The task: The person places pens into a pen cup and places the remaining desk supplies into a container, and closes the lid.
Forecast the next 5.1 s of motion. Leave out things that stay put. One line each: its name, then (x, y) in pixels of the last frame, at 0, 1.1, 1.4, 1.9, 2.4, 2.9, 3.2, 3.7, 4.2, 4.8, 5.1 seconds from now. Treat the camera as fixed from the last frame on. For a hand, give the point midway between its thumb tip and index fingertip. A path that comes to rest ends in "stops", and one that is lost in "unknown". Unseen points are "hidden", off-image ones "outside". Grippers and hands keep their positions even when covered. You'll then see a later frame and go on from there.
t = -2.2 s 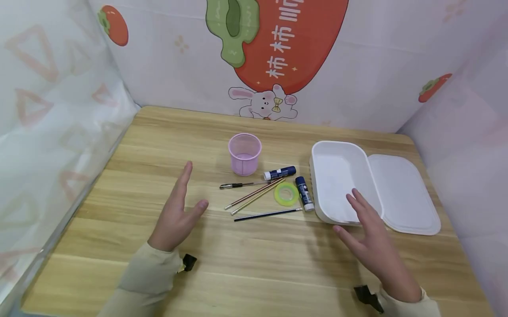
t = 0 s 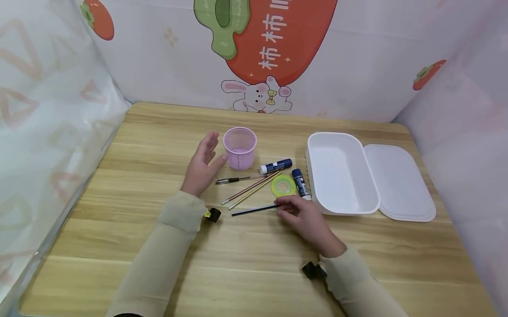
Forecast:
dark blue pencil: (264, 209) (264, 207) (262, 209) (262, 211) (263, 212) (263, 213) (268, 206) (274, 195) (276, 192) (276, 183) (277, 177)
left hand: (220, 143) (232, 140) (233, 139) (234, 142) stops
right hand: (276, 208) (268, 207) (265, 208) (264, 211) (264, 212) (264, 213) (267, 206) (271, 198) (275, 194) (270, 185) (271, 179)

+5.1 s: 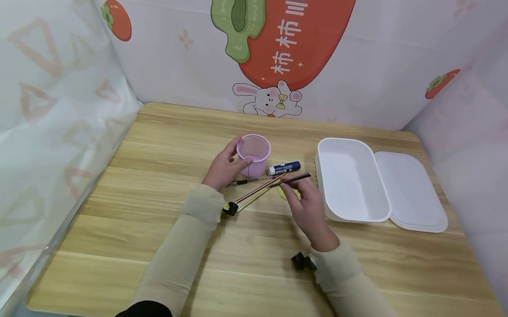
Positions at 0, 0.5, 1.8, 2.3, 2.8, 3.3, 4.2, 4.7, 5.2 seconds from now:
dark blue pencil: (289, 180) (295, 165) (274, 157) (261, 158) stops
right hand: (282, 183) (286, 168) (274, 155) (273, 159) (270, 168) (264, 177) (260, 187) (258, 189) (255, 192)

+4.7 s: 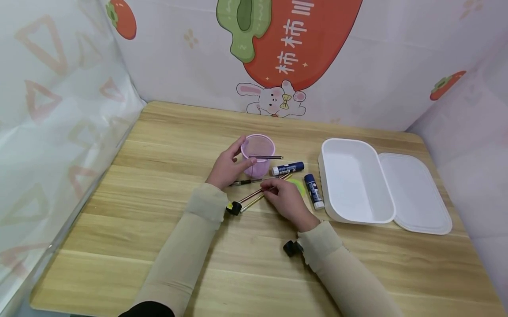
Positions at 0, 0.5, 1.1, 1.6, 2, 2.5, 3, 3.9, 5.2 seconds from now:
yellow pencil: (258, 199) (258, 199) (258, 199) (259, 206) (260, 204) (261, 199) (265, 192) (295, 151) (290, 161)
right hand: (262, 190) (259, 192) (258, 197) (256, 203) (258, 201) (259, 198) (260, 190) (281, 158) (279, 162)

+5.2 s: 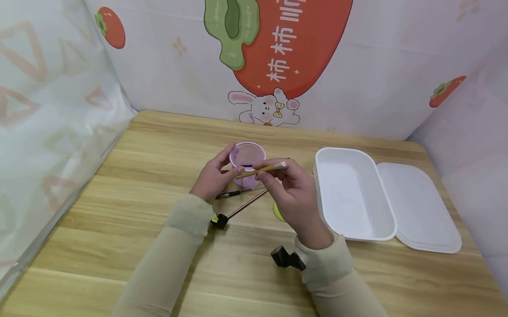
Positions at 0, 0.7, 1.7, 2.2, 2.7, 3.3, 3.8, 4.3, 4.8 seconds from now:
right hand: (260, 172) (259, 168) (262, 165) (269, 163) (283, 156) (277, 161) (261, 175) (250, 187) (249, 190)

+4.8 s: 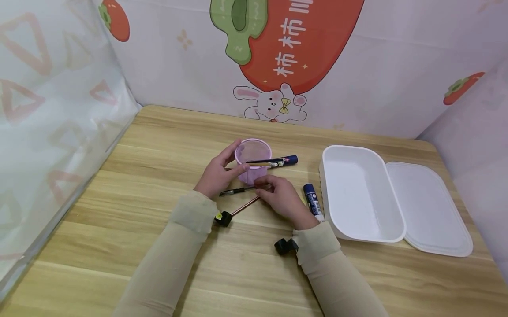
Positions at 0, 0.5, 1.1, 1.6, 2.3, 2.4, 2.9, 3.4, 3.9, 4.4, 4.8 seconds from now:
red striped pencil: (254, 201) (254, 201) (254, 201) (255, 200) (259, 198) (259, 198) (263, 220) (250, 210) (254, 213) (254, 207) (254, 207)
right hand: (254, 188) (255, 192) (255, 196) (253, 198) (261, 196) (260, 198) (256, 201) (253, 202) (255, 207) stops

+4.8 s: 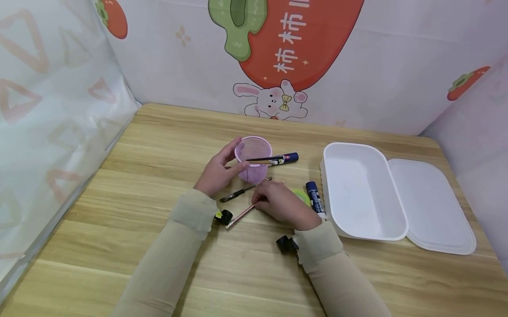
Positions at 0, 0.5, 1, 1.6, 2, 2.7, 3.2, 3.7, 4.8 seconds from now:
red striped pencil: (254, 206) (254, 208) (254, 212) (248, 196) (246, 189) (256, 183) (265, 172) (274, 162) (277, 158)
right hand: (253, 205) (253, 208) (254, 211) (247, 198) (249, 194) (250, 187) (257, 174) (267, 165) (273, 158)

